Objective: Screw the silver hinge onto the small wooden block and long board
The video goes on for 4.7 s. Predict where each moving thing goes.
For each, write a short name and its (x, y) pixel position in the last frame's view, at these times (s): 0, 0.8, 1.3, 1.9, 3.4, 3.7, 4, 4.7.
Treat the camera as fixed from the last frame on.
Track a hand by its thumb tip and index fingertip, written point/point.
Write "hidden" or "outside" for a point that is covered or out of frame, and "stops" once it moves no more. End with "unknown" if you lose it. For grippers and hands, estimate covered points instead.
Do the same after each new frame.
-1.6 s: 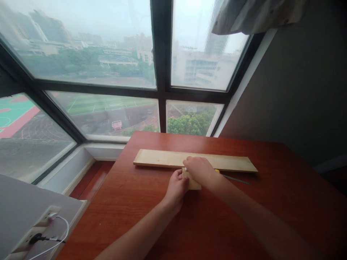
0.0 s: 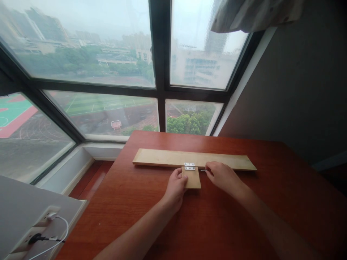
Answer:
yellow and black screwdriver: hidden hidden (220, 154) (212, 152) (205, 154) (207, 154) (205, 156) (208, 154)
long metal screw: (203, 170) (210, 181) stops
right hand: (208, 170)/(208, 173) (217, 182)/(213, 180) (226, 137)/(222, 126) (218, 138)/(215, 130) (208, 149)/(208, 143) (208, 146)/(211, 139) (208, 155)/(201, 138) (213, 148)/(211, 139)

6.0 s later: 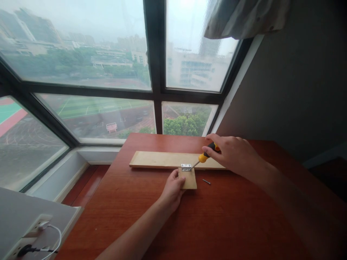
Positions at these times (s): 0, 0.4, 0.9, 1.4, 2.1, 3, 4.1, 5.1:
right hand: (207, 148)/(208, 141) (203, 148)/(207, 141) (204, 149)/(203, 137) (205, 152)/(201, 137) (207, 145)/(210, 141) (205, 156)/(198, 138) (209, 151)/(203, 138) (208, 153)/(206, 139)

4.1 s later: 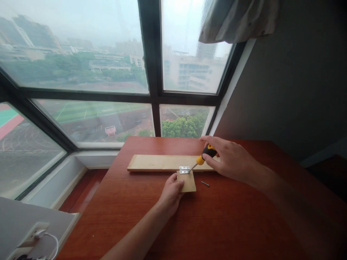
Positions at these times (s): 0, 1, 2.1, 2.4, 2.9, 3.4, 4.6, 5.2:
right hand: (206, 154)/(200, 140) (205, 156)/(203, 142) (212, 153)/(211, 147) (212, 161)/(203, 144) (213, 161)/(201, 143) (215, 158)/(206, 144) (217, 163)/(205, 146) (210, 158)/(206, 146)

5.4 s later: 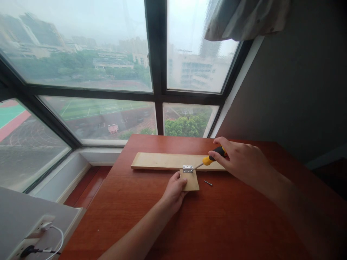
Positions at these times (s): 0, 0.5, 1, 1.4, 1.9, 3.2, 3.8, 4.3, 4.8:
right hand: (213, 152)/(216, 144) (210, 153)/(212, 143) (210, 154)/(209, 145) (216, 162)/(204, 147) (214, 156)/(209, 143) (216, 151)/(212, 138) (211, 152)/(205, 144) (212, 152)/(211, 142) (211, 151)/(211, 140)

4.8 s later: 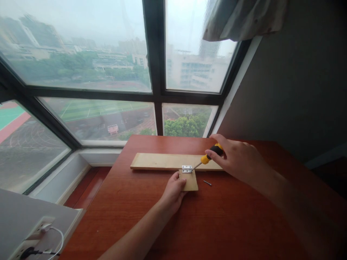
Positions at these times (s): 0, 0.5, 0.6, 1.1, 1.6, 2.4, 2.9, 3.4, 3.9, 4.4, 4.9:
right hand: (210, 151)/(210, 140) (214, 150)/(213, 141) (215, 149)/(213, 143) (215, 151)/(211, 142) (215, 147)/(215, 140) (219, 154)/(211, 140) (217, 150)/(213, 137) (214, 149)/(214, 137) stops

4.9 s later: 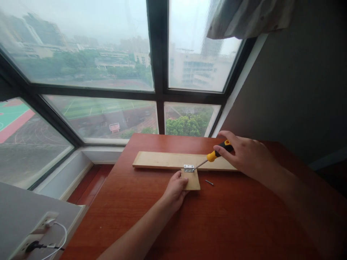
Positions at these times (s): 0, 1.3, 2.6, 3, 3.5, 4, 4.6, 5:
right hand: (218, 147)/(219, 136) (217, 147)/(213, 140) (221, 150)/(216, 129) (219, 143)/(225, 131) (218, 146)/(220, 136) (217, 147)/(219, 137) (217, 147)/(221, 140) (220, 150)/(217, 135)

